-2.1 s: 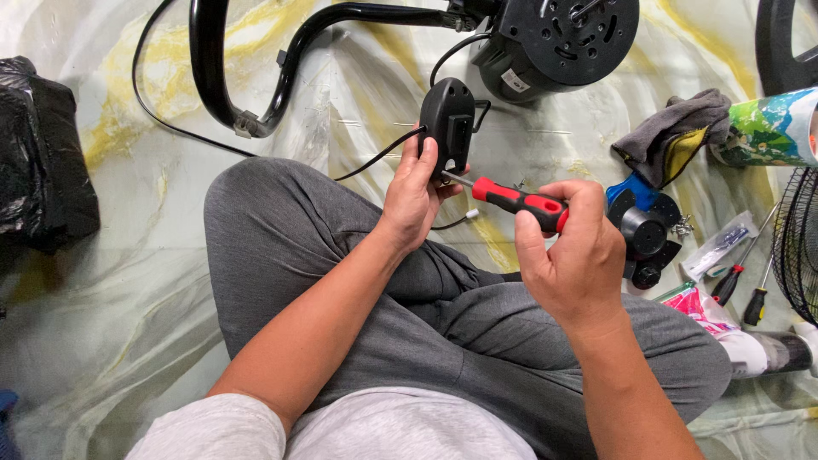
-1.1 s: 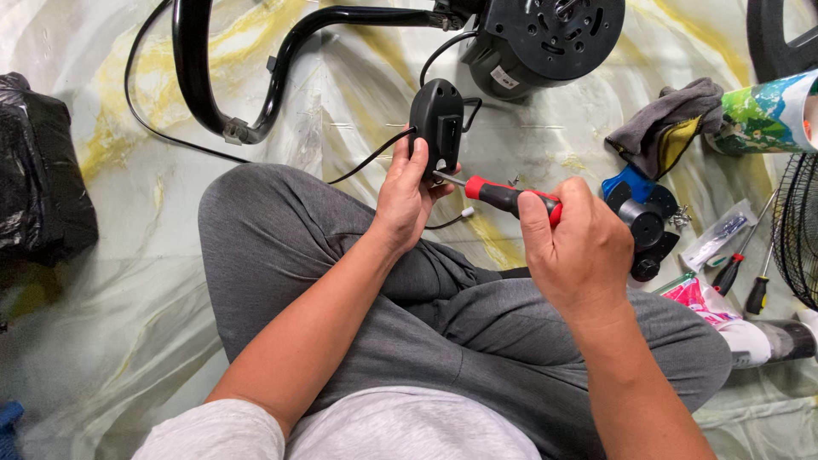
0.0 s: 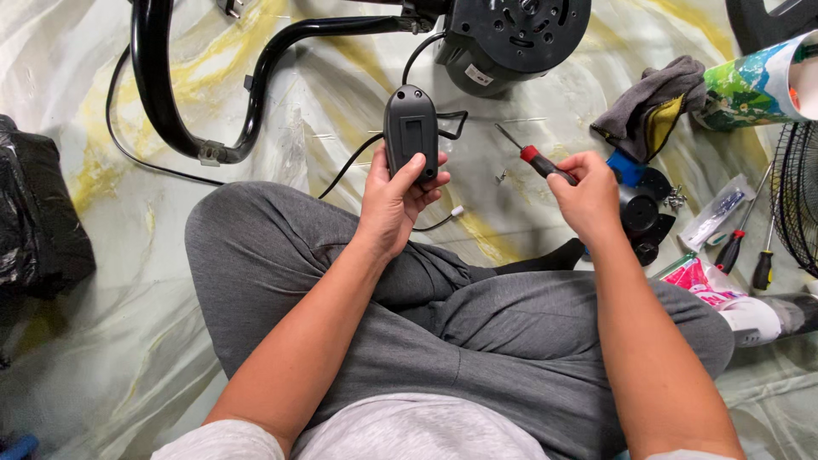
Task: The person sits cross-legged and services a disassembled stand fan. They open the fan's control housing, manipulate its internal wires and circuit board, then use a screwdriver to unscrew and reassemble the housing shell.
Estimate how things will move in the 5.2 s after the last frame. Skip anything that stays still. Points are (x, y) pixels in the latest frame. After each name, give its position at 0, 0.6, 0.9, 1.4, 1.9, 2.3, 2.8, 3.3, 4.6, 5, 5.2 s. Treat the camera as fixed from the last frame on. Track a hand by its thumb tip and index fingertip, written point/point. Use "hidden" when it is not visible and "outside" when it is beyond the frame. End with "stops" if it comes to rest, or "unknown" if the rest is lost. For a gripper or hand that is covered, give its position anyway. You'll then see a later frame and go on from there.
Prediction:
black oval fan control housing: (410, 135) (414, 136) (415, 137) (419, 137) (422, 143) (427, 148) (427, 151) (430, 149) (427, 149) (434, 154) (445, 160)
small metal screw: (500, 178) (500, 178) (500, 178) (474, 183) (447, 189) (439, 192) (444, 187) hidden hidden hidden hidden
left hand: (423, 144)/(415, 128) (429, 153)/(420, 136) (427, 160)/(417, 139) (433, 157)/(424, 134) (439, 159)/(427, 137) (441, 166)/(433, 146) (442, 169)/(433, 151) (446, 168)/(436, 149) (441, 168)/(430, 143) (447, 175)/(435, 148) (456, 184)/(446, 154)
right hand: (542, 163)/(556, 153) (522, 170)/(537, 150) (502, 174)/(502, 169) (504, 167)/(500, 166) (448, 184)/(446, 180) (441, 192)/(445, 189) (445, 187)/(451, 180) (445, 183)/(446, 170) (439, 181)/(441, 177) (470, 173)/(463, 161) (490, 157)/(487, 146)

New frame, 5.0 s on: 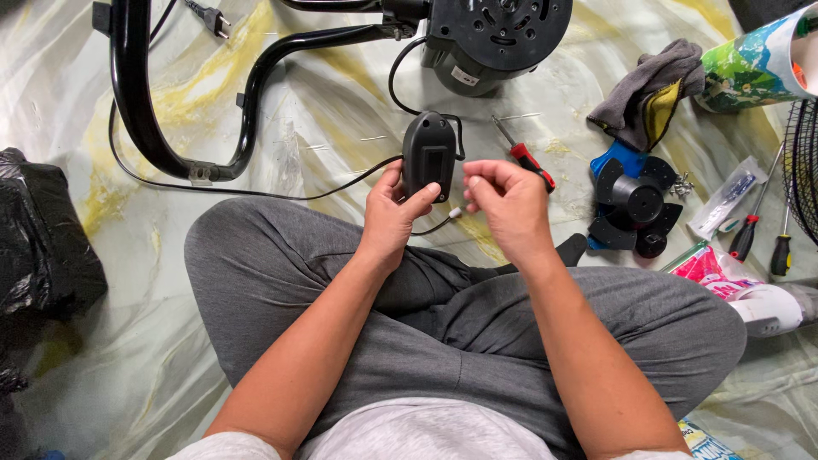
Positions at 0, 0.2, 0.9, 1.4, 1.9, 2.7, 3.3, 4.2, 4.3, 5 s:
black oval fan control housing: (428, 157) (440, 163) (452, 177) (456, 179) (449, 185) (410, 167) (409, 158) stops
large red and black screwdriver: (523, 155) hidden hidden hidden hidden (522, 154) (518, 196) (502, 203) (502, 203) (476, 232)
left hand: (442, 178)/(429, 151) (451, 186)/(440, 156) (462, 204)/(456, 168) (466, 206)/(458, 168) (449, 185)/(454, 178) (426, 163)/(424, 159) (426, 166)/(417, 159) (431, 162)/(420, 150) (430, 162)/(418, 152) (425, 166)/(416, 159)
right hand: (466, 174)/(459, 163) (484, 157)/(480, 146) (464, 151)/(465, 142) (466, 144)/(468, 128) (467, 138)/(454, 131) (517, 165)/(530, 147) (540, 198)/(550, 179) (508, 214)/(524, 184) (508, 214)/(523, 184) (482, 247)/(488, 221)

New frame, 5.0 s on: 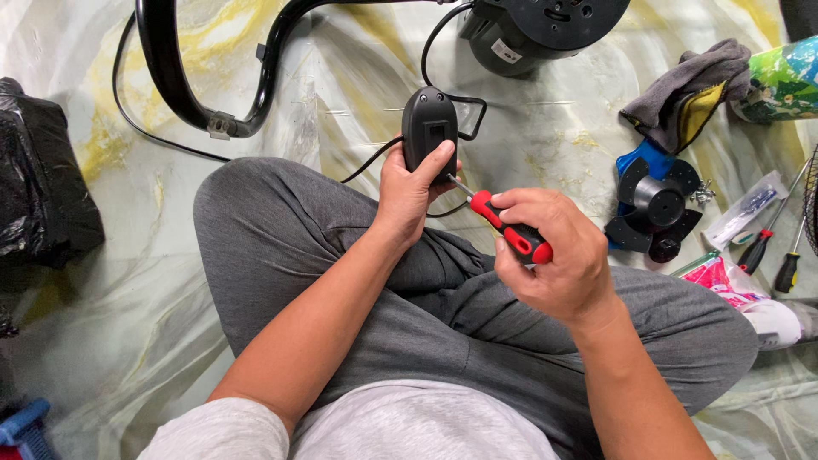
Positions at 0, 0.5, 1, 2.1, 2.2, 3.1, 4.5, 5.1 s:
black oval fan control housing: (429, 134) (431, 133) (431, 135) (427, 134) (426, 135) (426, 136) (454, 147) (473, 168)
large red and black screwdriver: (500, 218) (496, 203) (501, 194) (497, 192) (494, 190) (498, 188) (538, 183) (497, 195)
left hand: (447, 144)/(437, 136) (452, 144)/(439, 131) (453, 145)/(438, 132) (449, 145)/(433, 132) (446, 146)/(431, 131) (444, 141)/(434, 132) (427, 139)/(455, 136) (427, 195)/(414, 185)
right hand: (502, 234)/(514, 208) (495, 215)/(515, 189) (502, 203)/(528, 178) (506, 203)/(540, 185) (507, 198)/(544, 191) (506, 202)/(542, 181) (490, 178)/(516, 147) (462, 199)/(498, 141)

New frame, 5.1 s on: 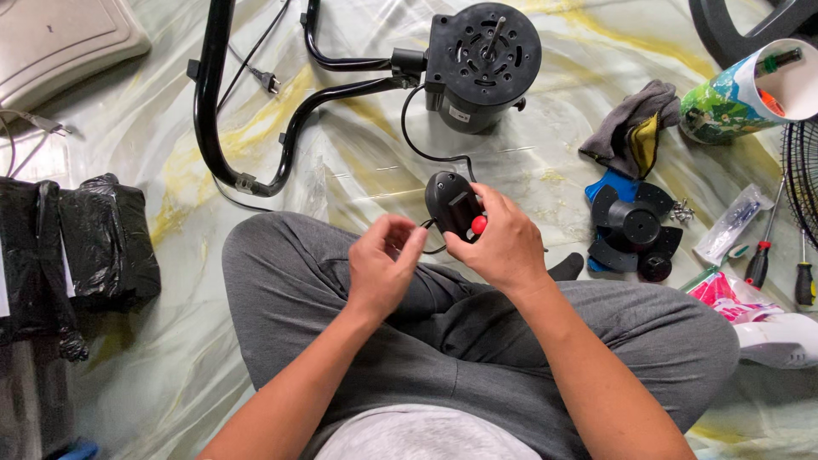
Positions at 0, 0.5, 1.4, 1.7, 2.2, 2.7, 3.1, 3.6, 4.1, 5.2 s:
black oval fan control housing: (454, 207) (434, 218) (441, 222) (441, 222) (441, 222) (435, 219) (434, 217) (435, 218) (431, 217) (424, 217)
large red and black screwdriver: (478, 227) (467, 236) (503, 197) (501, 196) (500, 199) (500, 210) (499, 213) (492, 207) (489, 206) (488, 216)
left hand: (422, 236)/(412, 231) (437, 212)/(445, 192) (448, 212)/(447, 191) (451, 209)/(447, 189) (453, 208)/(446, 189) (454, 211)/(444, 188) (451, 208)/(440, 187) (454, 210)/(442, 187) (450, 207)/(439, 188) (445, 206)/(433, 189)
right hand: (448, 234)/(472, 182) (443, 251)/(458, 193) (522, 200)/(555, 172) (519, 198)/(552, 176) (515, 205)/(550, 183) (523, 216)/(546, 190) (531, 204)/(544, 210) (532, 205)/(547, 168) (520, 209)/(530, 177) (519, 213)/(537, 223)

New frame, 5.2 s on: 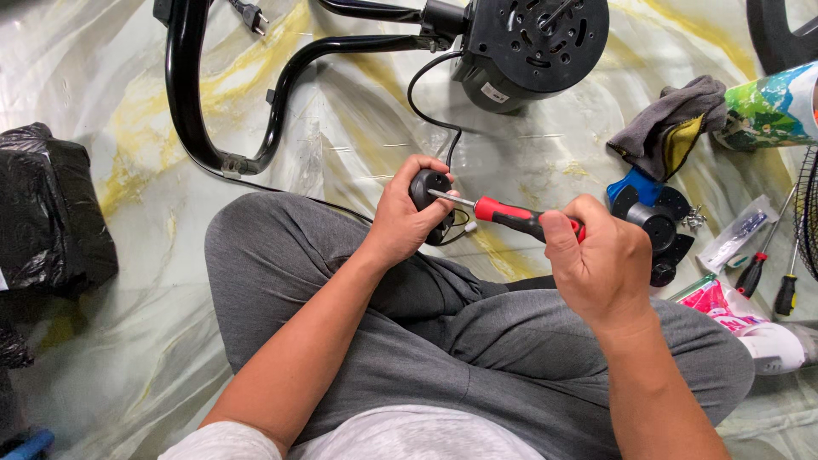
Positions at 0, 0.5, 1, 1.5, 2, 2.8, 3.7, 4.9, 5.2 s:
black oval fan control housing: (432, 204) (431, 203) (432, 204) (431, 204) (433, 204) (431, 203) (429, 200) (434, 143) (439, 158)
large red and black screwdriver: (507, 215) (506, 208) (508, 207) (506, 208) (507, 211) (504, 212) (504, 215) (535, 159) (520, 161)
left hand: (456, 195)/(445, 173) (453, 191)/(442, 170) (454, 193)/(444, 173) (455, 192)/(443, 170) (456, 194)/(445, 172) (455, 193)/(443, 171) (453, 189)/(440, 168) (464, 128)/(454, 100) (465, 145)/(458, 122)
right hand: (545, 217)/(560, 227) (548, 226)/(568, 206) (552, 222)/(568, 208) (542, 209)/(565, 210) (547, 214)/(561, 225) (542, 214)/(559, 220) (545, 211)/(549, 225) (578, 180)/(600, 143) (547, 182)/(575, 156)

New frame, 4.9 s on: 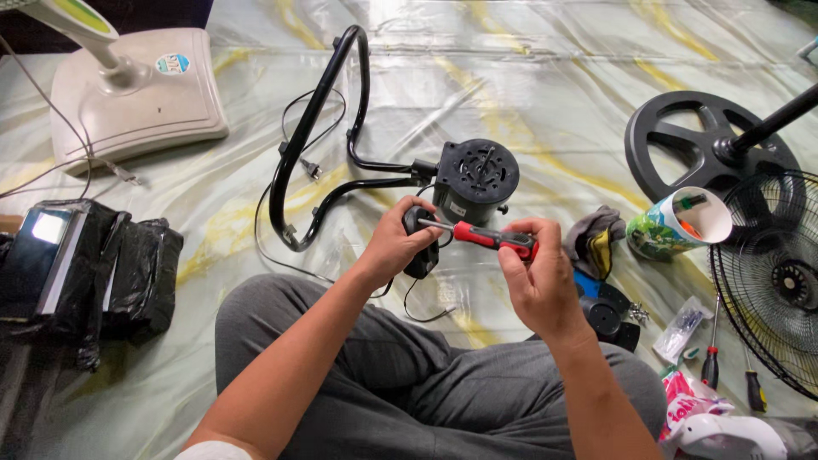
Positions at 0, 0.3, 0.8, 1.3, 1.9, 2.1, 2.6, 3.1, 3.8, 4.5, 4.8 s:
black oval fan control housing: (421, 240) (426, 256) (423, 262) (421, 264) (420, 264) (422, 263) (421, 263) (415, 258) (422, 265) stops
large red and black screwdriver: (478, 236) (477, 249) (476, 253) (472, 260) (472, 265) (473, 264) (472, 265) (489, 247) (476, 254) stops
left hand: (440, 230)/(434, 214) (444, 247)/(439, 232) (442, 256)/(435, 240) (440, 258)/(433, 241) (440, 260)/(432, 245) (442, 259)/(434, 245) (441, 259)/(432, 244) (414, 236)/(419, 224) (435, 257)/(435, 239) (443, 268)/(439, 247) (443, 268)/(436, 246)
right hand: (505, 247)/(518, 228) (497, 262)/(514, 246) (490, 266)/(503, 246) (481, 269)/(494, 257) (476, 275)/(485, 265) (471, 274)/(477, 259) (470, 274)/(476, 262) (493, 258)/(497, 240) (483, 266)/(485, 247) (482, 271)/(484, 251) (493, 275)/(498, 255)

